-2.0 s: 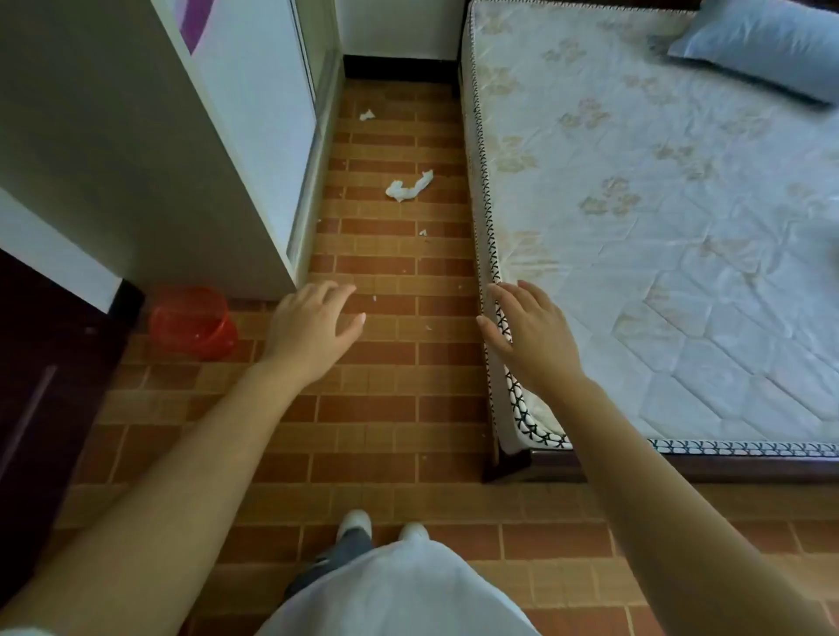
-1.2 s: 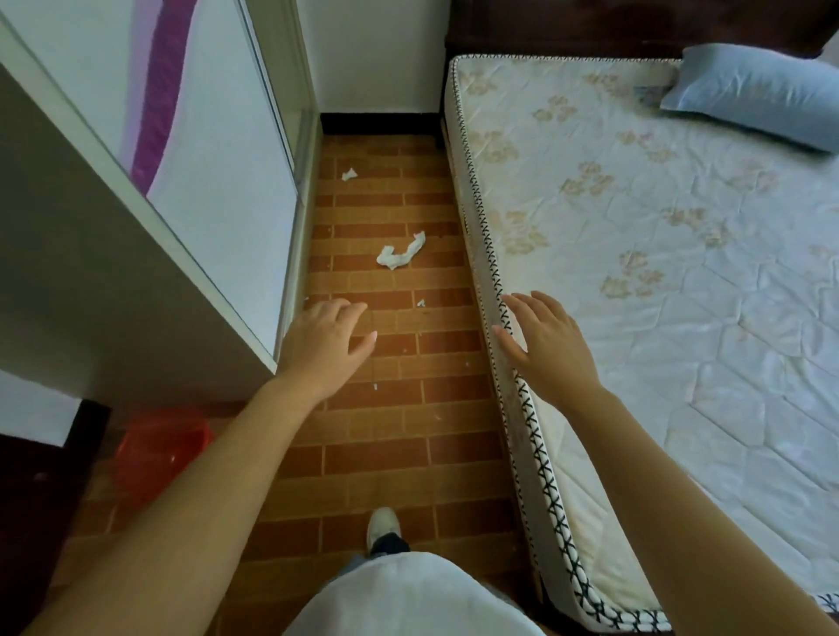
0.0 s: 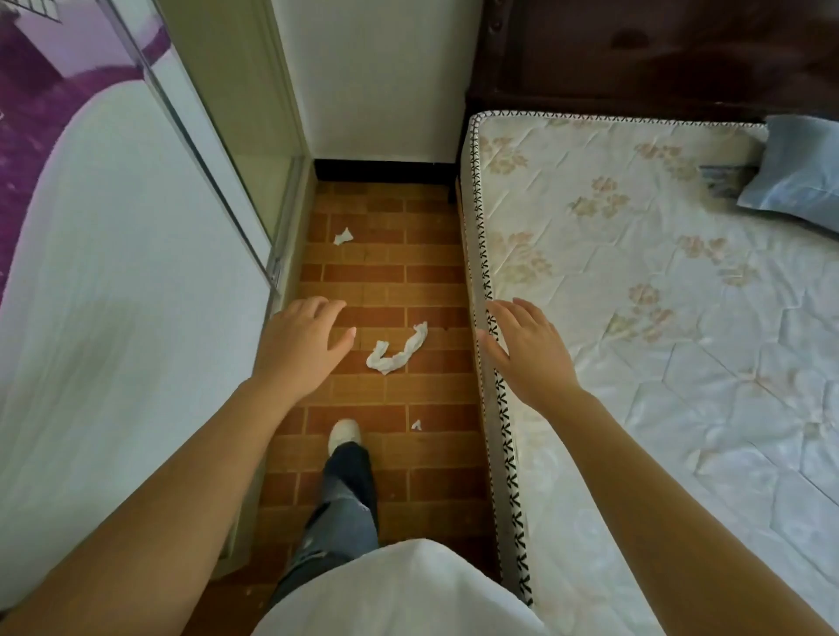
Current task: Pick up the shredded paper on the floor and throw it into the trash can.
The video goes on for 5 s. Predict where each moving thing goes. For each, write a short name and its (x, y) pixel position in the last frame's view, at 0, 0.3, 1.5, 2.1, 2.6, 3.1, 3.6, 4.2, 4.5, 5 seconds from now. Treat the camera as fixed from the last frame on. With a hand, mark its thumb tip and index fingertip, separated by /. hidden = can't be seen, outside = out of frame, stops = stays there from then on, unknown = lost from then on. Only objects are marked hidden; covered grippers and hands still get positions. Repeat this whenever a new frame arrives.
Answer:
long crumpled white tissue strip: (399, 357) (399, 357) (399, 357) (399, 357) (407, 359) (410, 356) (408, 358) (407, 354) (402, 347) (390, 333)
tiny white paper scrap: (417, 425) (417, 425) (417, 425) (417, 425) (417, 425) (417, 425) (416, 425) (414, 425) (414, 406) (420, 369)
left hand: (355, 327)/(342, 298) (350, 230)/(344, 212) (387, 320)/(387, 309) (387, 369)/(390, 356) (392, 365)/(394, 364) (401, 363)/(397, 365) (398, 363)/(394, 365) (397, 358)/(393, 358) (393, 355)/(389, 351) (381, 332)/(384, 332)
right hand: (480, 330)/(488, 302) (444, 241)/(455, 227) (426, 343)/(435, 332) (423, 401)/(426, 388) (423, 406)/(425, 389) (420, 419)/(414, 409) (419, 424)/(414, 415) (417, 434)/(420, 428) (414, 403)/(419, 404) (421, 369)/(422, 371)

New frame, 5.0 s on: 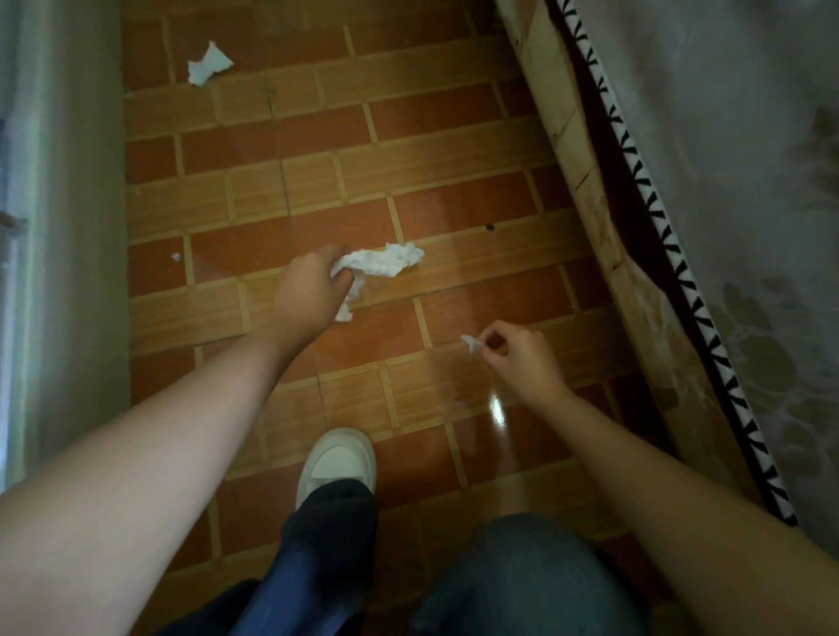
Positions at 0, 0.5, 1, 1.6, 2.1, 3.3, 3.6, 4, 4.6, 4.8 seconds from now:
long crumpled white tissue strip: (371, 264) (233, 137) hidden hidden outside (183, 65) (185, 70) (185, 71) outside outside
tiny white paper scrap: (471, 342) (415, 161) hidden hidden outside hidden hidden hidden hidden hidden
small white tissue piece: (208, 63) (208, 63) (208, 63) (208, 63) (208, 63) (208, 63) (208, 63) (205, 60) outside outside
left hand: (342, 266)/(351, 263) (211, 136)/(225, 136) outside unknown
right hand: (475, 344)/(478, 346) (420, 166)/(423, 165) unknown

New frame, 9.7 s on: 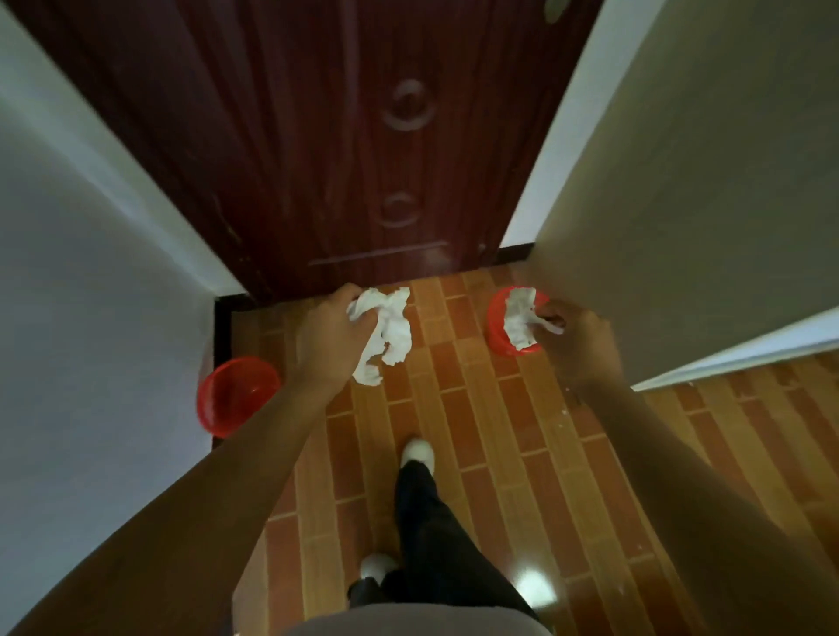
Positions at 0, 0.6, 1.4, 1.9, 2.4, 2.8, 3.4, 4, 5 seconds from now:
long crumpled white tissue strip: (383, 327) (499, 210) (539, 210) (500, 280) (481, 287) (489, 298) (504, 285) (520, 307) (512, 333)
small white tissue piece: (522, 317) (607, 259) (614, 268) (549, 326) (522, 330) (509, 336) (509, 336) (509, 336) hidden
left hand: (372, 301)/(370, 304) (495, 198)/(493, 196) (540, 198)/(537, 197) (496, 274)/(493, 273) (469, 276)/(467, 272) (481, 293)/(480, 293) (504, 278)/(502, 278) (522, 299)/(518, 299) (511, 317)/(520, 312)
right hand: (539, 321)/(531, 312) (621, 266)/(617, 266) (619, 275)/(616, 278) (551, 329)/(552, 330) (528, 330)/(526, 331) (528, 331)/(528, 332) (535, 350)/(551, 339) (533, 350)/(551, 342) (530, 342)/(549, 337)

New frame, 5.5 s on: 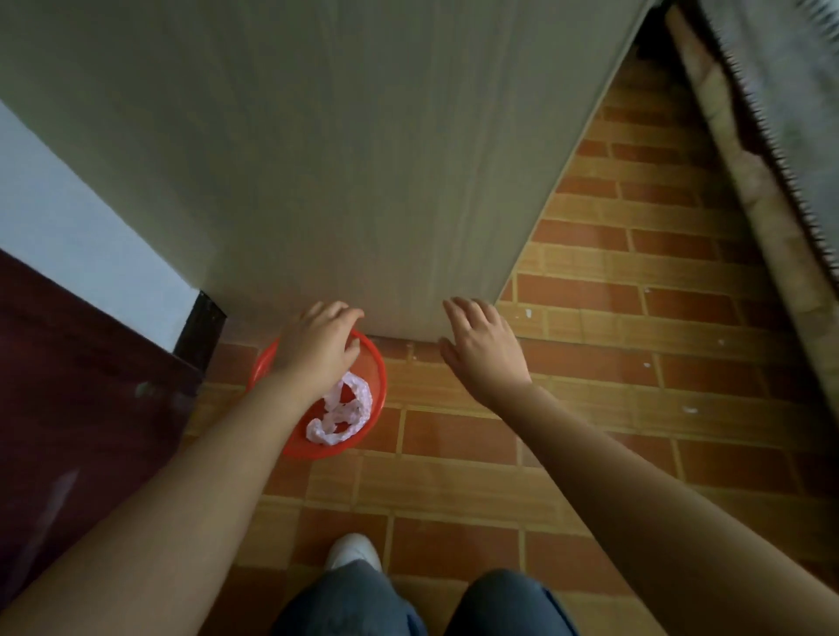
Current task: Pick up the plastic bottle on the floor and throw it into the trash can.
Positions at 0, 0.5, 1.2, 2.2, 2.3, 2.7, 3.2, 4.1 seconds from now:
left hand: (356, 333)/(359, 307) outside unknown
right hand: (442, 336)/(450, 295) outside unknown

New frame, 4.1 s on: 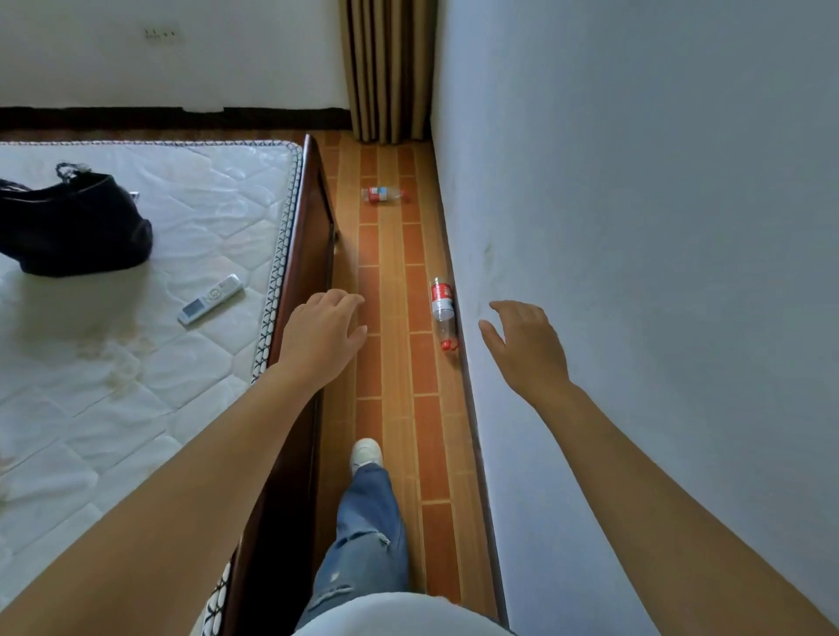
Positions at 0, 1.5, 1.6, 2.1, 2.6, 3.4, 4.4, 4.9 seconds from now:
left hand: (366, 322)/(361, 293) (367, 72)/(367, 65) (369, 66)/(368, 60) (379, 97)/(380, 92) (382, 184)/(383, 174) (381, 205)/(385, 188) (390, 204)/(385, 194) (395, 201)/(387, 193)
right hand: (480, 318)/(491, 308) (423, 65)/(431, 67) (420, 61)/(427, 61) (418, 91)/(426, 88) (407, 191)/(413, 185) (401, 232)/(408, 224) (406, 225)/(411, 218) (416, 210)/(422, 205)

